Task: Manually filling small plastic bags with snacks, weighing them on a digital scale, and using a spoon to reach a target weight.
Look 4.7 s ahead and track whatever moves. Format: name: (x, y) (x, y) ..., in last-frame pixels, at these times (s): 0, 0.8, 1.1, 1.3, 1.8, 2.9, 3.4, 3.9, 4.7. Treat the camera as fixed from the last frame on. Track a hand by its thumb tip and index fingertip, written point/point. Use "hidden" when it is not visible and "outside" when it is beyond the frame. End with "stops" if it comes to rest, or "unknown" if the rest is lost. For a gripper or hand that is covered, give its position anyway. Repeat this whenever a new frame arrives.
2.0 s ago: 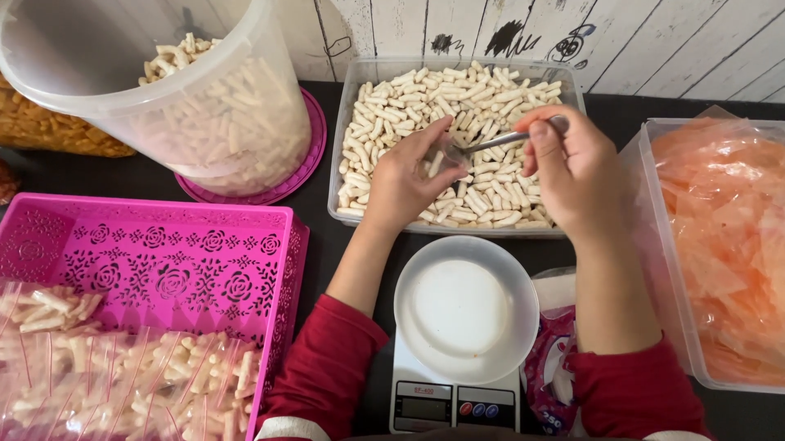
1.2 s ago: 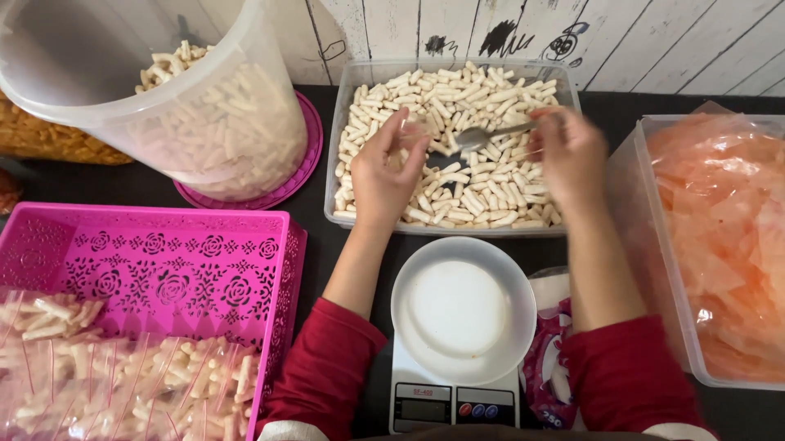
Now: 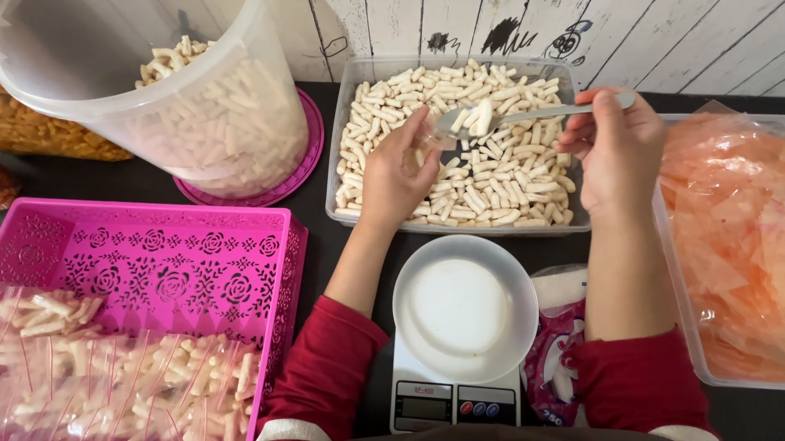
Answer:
metal spoon: (530, 115) (490, 138) (520, 118) (486, 144) (496, 143) (501, 127) (492, 144) (502, 146) (512, 122)
small clear zip bag: (426, 145) (427, 150) (411, 137) (411, 140) (414, 143) (420, 147) (411, 142) (417, 142) (436, 151)
left hand: (436, 153)/(421, 110) (456, 156)/(430, 113) (435, 142)/(406, 105) (434, 142)/(405, 106) (440, 147)/(412, 106) (447, 156)/(418, 106) (436, 149)/(405, 108) (441, 149)/(410, 106) (457, 164)/(432, 112)
right hand: (599, 100)/(579, 101) (526, 127)/(510, 128) (573, 106)/(556, 108) (521, 127)/(506, 134) (538, 123)/(523, 128) (557, 124)/(538, 122) (535, 124)/(520, 130) (549, 124)/(535, 129) (569, 104)/(547, 112)

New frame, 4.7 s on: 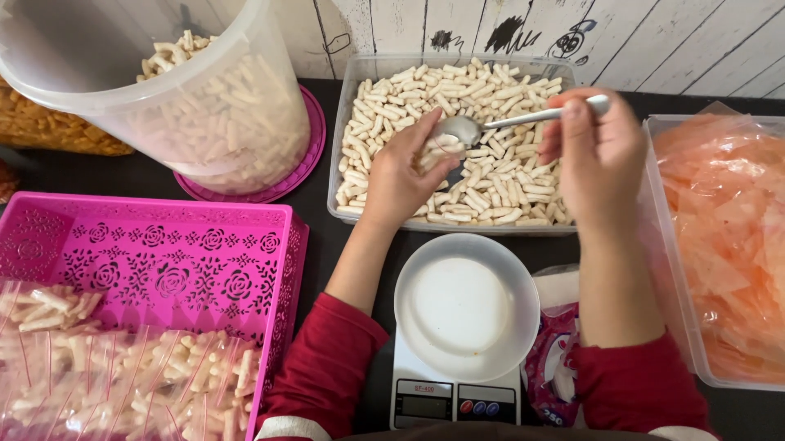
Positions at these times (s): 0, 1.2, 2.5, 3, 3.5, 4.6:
metal spoon: (518, 120) (512, 130) (487, 190) (461, 199) stops
small clear zip bag: (439, 149) (433, 149) (428, 138) (434, 145) (463, 166) (466, 252)
left hand: (460, 162)/(436, 110) (452, 154)/(435, 106) (446, 149)/(421, 104) (458, 156)/(432, 103) (459, 149)/(446, 106) (463, 234)/(461, 236)
right hand: (574, 103)/(552, 111) (567, 132)/(549, 130) (508, 233)/(506, 228) (492, 170)/(490, 162) (485, 140)/(490, 123) (490, 241)/(489, 230)

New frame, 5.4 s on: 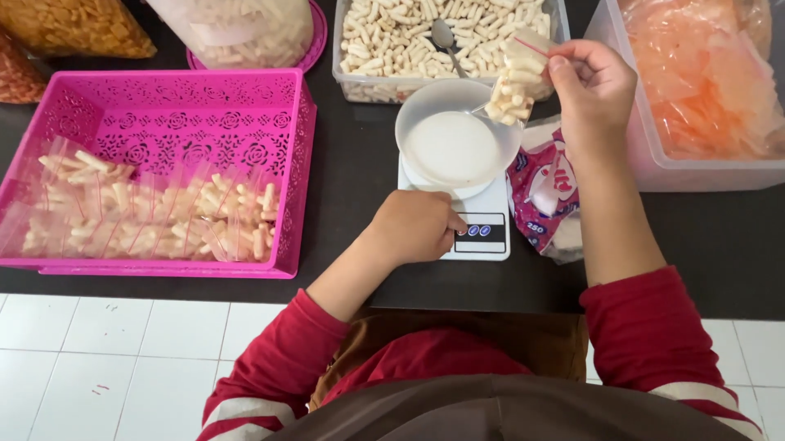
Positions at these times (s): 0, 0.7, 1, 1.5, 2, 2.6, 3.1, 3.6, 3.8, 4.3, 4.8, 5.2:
small clear zip bag: (518, 81) (524, 79) (525, 81) (518, 75) (503, 81) (460, 91) (444, 113) (444, 113) (444, 113) (443, 116) (410, 98) (210, 114)
left hand: (444, 226)/(464, 232) (461, 245)/(487, 233) (466, 243)/(467, 246) (472, 255)/(474, 257) (465, 67)/(453, 25) (447, 55)/(446, 61) (377, 66)/(369, 48) (372, 72)/(367, 54) (371, 72)/(366, 54) (438, 82)/(432, 77) (410, 77)/(395, 57) (187, 100)/(189, 99)
right hand: (557, 60)/(549, 54) (564, 58)/(557, 53) (565, 60)/(558, 56) (556, 52)/(550, 46) (538, 58)/(532, 52) (485, 61)/(477, 60) (545, 50)/(541, 34) (551, 63)/(543, 56) (552, 63)/(544, 56) (549, 64)/(541, 56) (428, 68)/(431, 58) (217, 75)/(215, 77)

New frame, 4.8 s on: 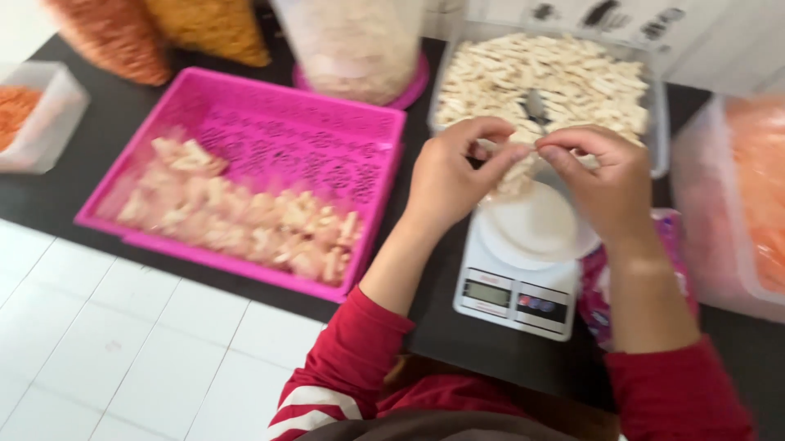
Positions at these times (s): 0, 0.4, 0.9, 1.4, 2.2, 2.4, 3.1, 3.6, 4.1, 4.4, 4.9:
small clear zip bag: (515, 172) (337, 148) (210, 177) (216, 175) (224, 170) stops
small clear zip bag: hidden hidden hidden hidden hidden hidden outside (577, 101) (556, 72) (555, 83) (552, 76)
left hand: (522, 154)/(511, 131) (323, 133)/(322, 131) (157, 162)/(147, 152) (225, 130)/(220, 119) (752, 225)/(749, 211) (741, 222)/(735, 210) (674, 191)/(672, 186) (551, 100)/(552, 92) (546, 96)/(545, 86) (554, 79)/(557, 74) (554, 89)/(536, 90)
right hand: (537, 147)/(542, 138) (347, 113)/(345, 114) (227, 152)/(218, 155) (297, 110)/(288, 90) outside outside outside (608, 136)/(614, 119) (563, 81)/(574, 42) (560, 92)/(560, 88) (577, 72)/(585, 65)

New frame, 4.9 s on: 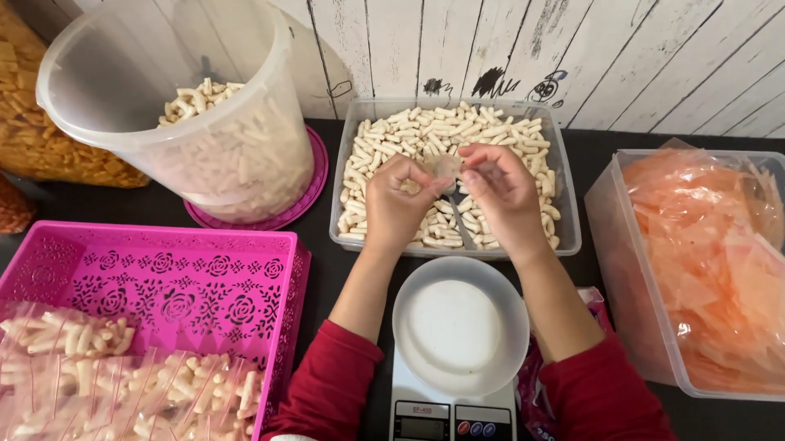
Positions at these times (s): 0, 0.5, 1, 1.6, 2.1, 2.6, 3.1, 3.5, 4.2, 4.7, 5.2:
metal spoon: (457, 213) (457, 213) (457, 213) (457, 213) (453, 207) (487, 176) (460, 196) (497, 164) (476, 165) (520, 136) (467, 188)
small clear zip bag: (443, 174) (448, 187) (449, 192) (411, 178) (409, 178) (409, 178) (406, 176) (411, 175) (419, 184) (412, 163) (406, 166)
left hand: (450, 182)/(433, 185) (467, 213)/(461, 155) (462, 227)/(461, 157) (431, 186)/(413, 148) (430, 183)/(412, 148) (430, 183)/(409, 148) (432, 184)/(409, 147) (433, 182)/(411, 145) (445, 198)/(424, 149) (428, 180)/(409, 146) (425, 177)/(405, 144)
right hand: (464, 173)/(471, 164) (459, 183)/(463, 180) (467, 185)/(463, 180) (472, 215)/(465, 214) (461, 238)/(473, 238) (506, 160)/(503, 159) (478, 179)/(469, 185) (533, 150)/(523, 151) (508, 154)/(502, 154) (570, 130)/(555, 129) (483, 174)/(474, 179)

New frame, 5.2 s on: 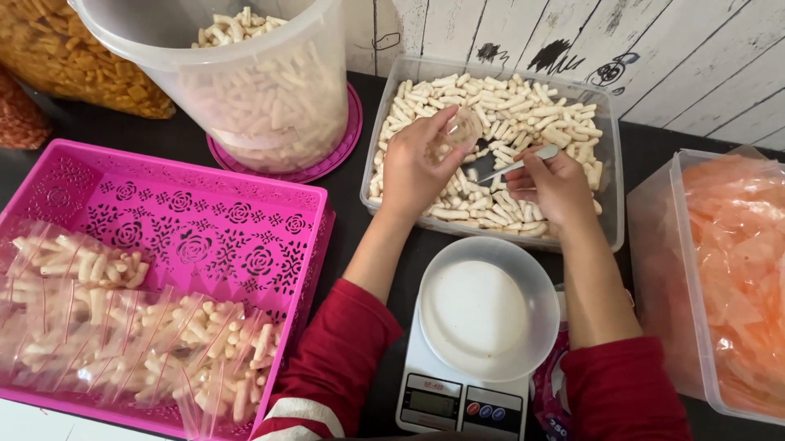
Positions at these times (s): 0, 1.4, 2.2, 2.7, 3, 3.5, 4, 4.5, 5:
metal spoon: (509, 168) (578, 147) (610, 117) (589, 127) (585, 129) (552, 144) (527, 159) (579, 135) (566, 142)
small clear zip bag: (453, 135) (473, 163) (467, 139) (463, 141) (460, 141) (452, 141) (454, 140) (460, 146) (469, 152)
left hand: (471, 149)/(457, 110) (492, 184)/(487, 138) (484, 157)/(466, 120) (482, 156)/(465, 118) (482, 157)/(468, 119) (479, 154)/(443, 136) (477, 157)/(443, 142) (481, 162)/(446, 150) (493, 185)/(462, 143)
right hand: (530, 156)/(518, 159) (621, 125)/(604, 133) (676, 118)/(659, 114) (644, 130)/(627, 124) (634, 131)/(618, 123) (588, 137)/(578, 136) (557, 148)/(547, 151) (626, 132)/(614, 130) (610, 129)/(597, 131)

